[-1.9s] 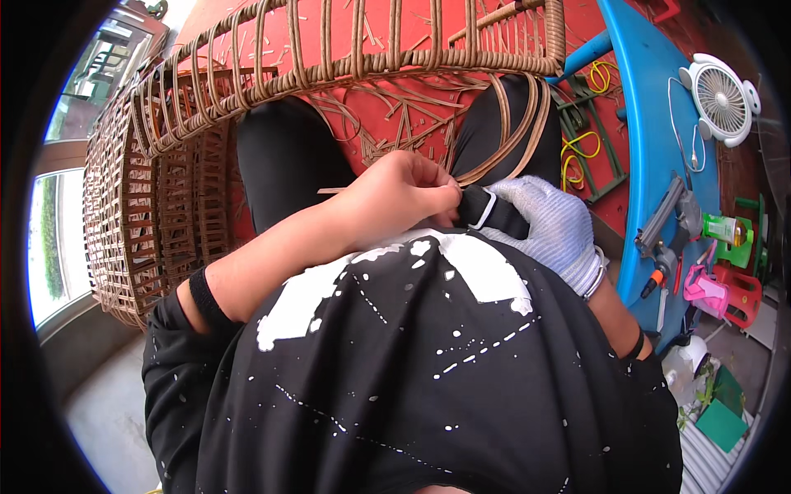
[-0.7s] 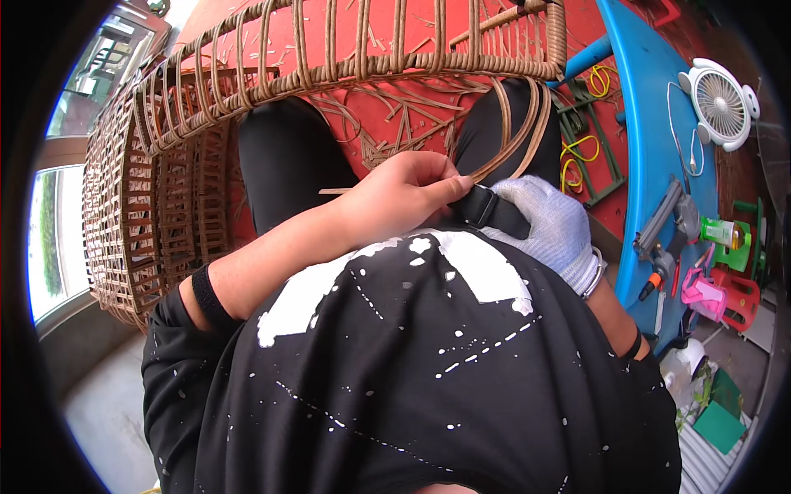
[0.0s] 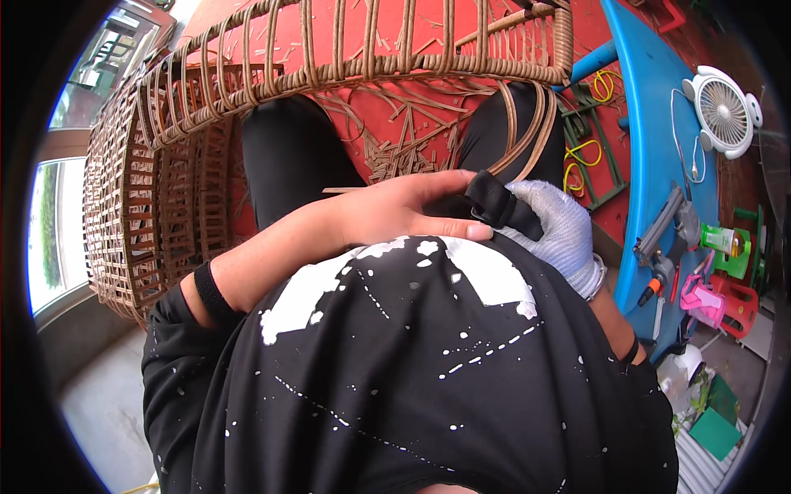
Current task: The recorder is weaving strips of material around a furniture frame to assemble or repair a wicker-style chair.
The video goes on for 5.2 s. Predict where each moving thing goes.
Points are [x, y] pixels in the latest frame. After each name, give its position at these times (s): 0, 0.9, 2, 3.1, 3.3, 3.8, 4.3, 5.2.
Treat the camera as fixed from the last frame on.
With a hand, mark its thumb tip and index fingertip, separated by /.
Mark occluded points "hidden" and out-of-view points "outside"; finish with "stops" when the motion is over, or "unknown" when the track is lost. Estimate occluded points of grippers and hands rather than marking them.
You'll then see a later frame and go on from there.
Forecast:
black strap with plastic buckle: [497, 203] [462, 208] [478, 200] [473, 209] [474, 209] [489, 207] [498, 208] [505, 205]
left hand: [485, 235]/[488, 193] [420, 225]/[426, 200] [441, 217]/[445, 189] [420, 212]/[431, 185] [423, 215]/[428, 190] [453, 221]/[468, 197] [463, 219]/[484, 191] [459, 210]/[473, 193]
right hand: [490, 231]/[503, 191] [482, 240]/[485, 196] [470, 230]/[471, 182] [460, 241]/[467, 190] [460, 237]/[470, 192] [469, 231]/[483, 189] [469, 232]/[486, 193] [474, 230]/[495, 185]

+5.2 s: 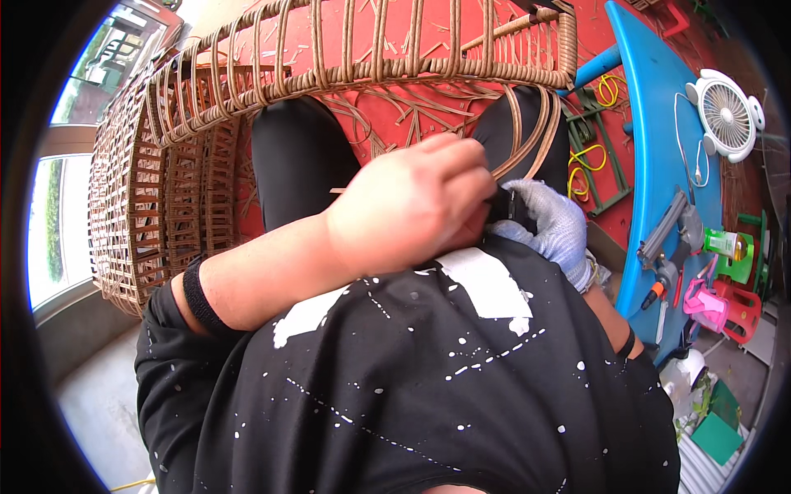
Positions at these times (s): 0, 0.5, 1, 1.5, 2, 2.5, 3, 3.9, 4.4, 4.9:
black strap with plastic buckle: [510, 206] [502, 209] [499, 203] [461, 204] [458, 201] [447, 202] [447, 210] [409, 183] [393, 197] [380, 210]
left hand: [466, 210]/[479, 194] [460, 217]/[481, 195] [477, 228]/[481, 180] [427, 228]/[433, 179] [238, 288]/[240, 283] [260, 331]/[263, 324] [260, 320]/[268, 312] [294, 263]/[305, 272] [299, 284]/[304, 276] [307, 277]/[310, 282]
right hand: [480, 231]/[500, 187] [476, 233]/[493, 193] [482, 228]/[499, 187] [472, 228]/[468, 191] [473, 194]/[466, 202] [465, 198]/[456, 204] [463, 240]/[452, 199] [428, 197]/[416, 181] [400, 238]/[376, 240] [407, 230]/[385, 222]

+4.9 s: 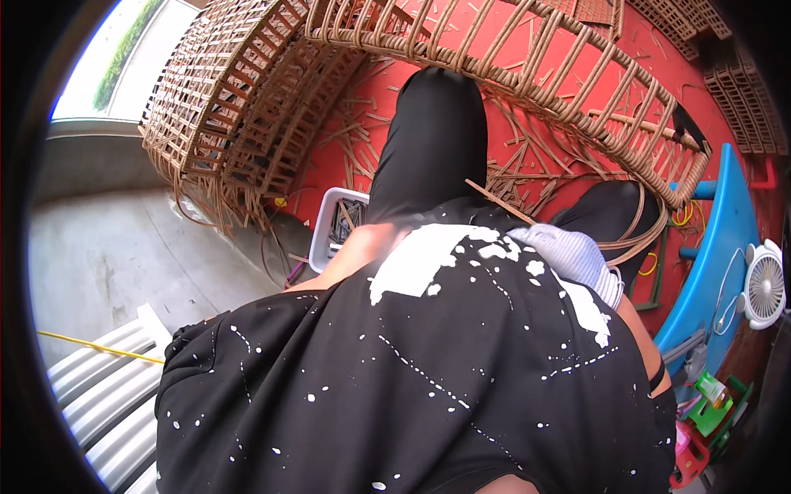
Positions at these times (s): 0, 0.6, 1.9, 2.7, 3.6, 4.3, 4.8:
black strap with plastic buckle: [504, 222] [497, 231] [530, 236] hidden [483, 219] hidden hidden
left hand: [402, 240]/[395, 245] [396, 245]/[406, 249] [397, 212]/[407, 246] [411, 229]/[418, 230] [429, 256]/[424, 240] [425, 261]/[407, 269] [434, 269]/[431, 268]
right hand: [521, 252]/[506, 235] [518, 267]/[498, 258] [538, 263]/[535, 234] [628, 195]/[608, 189] [497, 238]/[489, 224] [502, 267]/[486, 239] [498, 258]/[477, 242]

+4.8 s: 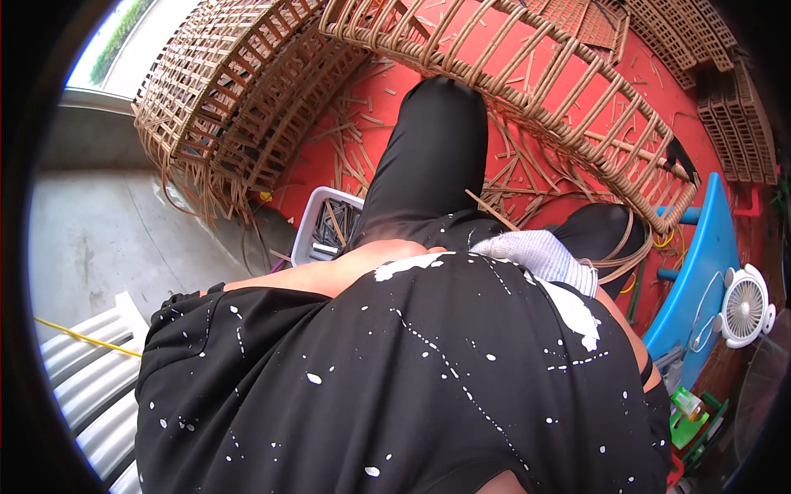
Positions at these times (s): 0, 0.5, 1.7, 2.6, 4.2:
black strap with plastic buckle: hidden [494, 243] [579, 270] [589, 290] [593, 291]
left hand: [427, 281]/[422, 279] [430, 271]/[422, 272] [579, 270]/[564, 268] [571, 289]/[590, 277] [565, 276]/[580, 274]
right hand: [490, 273]/[471, 256] [500, 267]/[494, 242] [556, 281]/[580, 242] [602, 291]/[579, 297] [573, 302]/[599, 276]

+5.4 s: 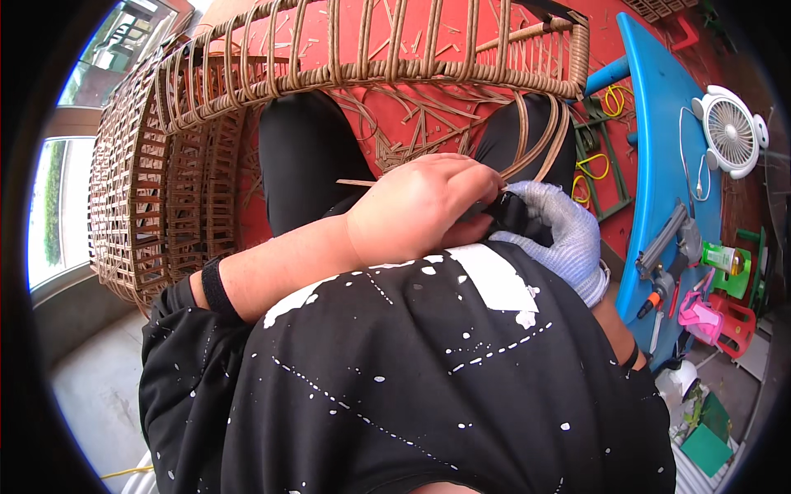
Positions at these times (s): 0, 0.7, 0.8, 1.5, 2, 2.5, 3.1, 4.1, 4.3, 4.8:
black strap with plastic buckle: [509, 211] [512, 213] [511, 212] [507, 205] [499, 213] [498, 211] [496, 212] [515, 201] [512, 194] [505, 189]
left hand: [474, 215]/[483, 197] [467, 229]/[466, 213] [465, 229]/[463, 215] [491, 230]/[511, 179] [463, 227]/[492, 182] [472, 228]/[501, 185] [470, 227]/[489, 188] [494, 217]/[478, 233] [491, 204]/[493, 214] [487, 207]/[472, 210]
right hand: [494, 239]/[511, 196] [494, 237]/[520, 197] [495, 235]/[522, 199] [507, 229]/[517, 196] [493, 237]/[505, 200] [524, 198]/[526, 179] [494, 241]/[495, 205] [501, 233]/[516, 191] stops

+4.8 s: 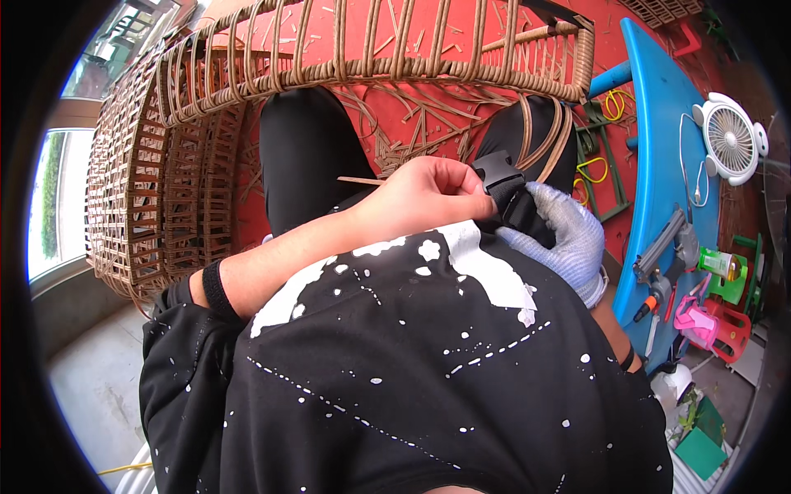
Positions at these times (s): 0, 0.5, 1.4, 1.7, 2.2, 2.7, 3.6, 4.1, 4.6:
black strap with plastic buckle: [507, 190] [510, 209] [500, 208] [501, 214] [494, 211] [503, 209] [445, 202] [433, 210] [443, 211]
left hand: [488, 207]/[473, 211] [489, 242]/[511, 184] [480, 234]/[495, 179] [471, 231]/[491, 181] [469, 231]/[489, 176] [474, 228]/[494, 171] [339, 186]/[341, 175] [281, 320]/[296, 312] [252, 283]/[275, 311]
right hand: [500, 235]/[522, 188] [501, 240]/[516, 189] [495, 237]/[511, 179] [496, 241]/[510, 185] [493, 239]/[506, 185] [494, 234]/[508, 183] [463, 214]/[464, 198] [459, 225]/[452, 210] [461, 223]/[461, 211]

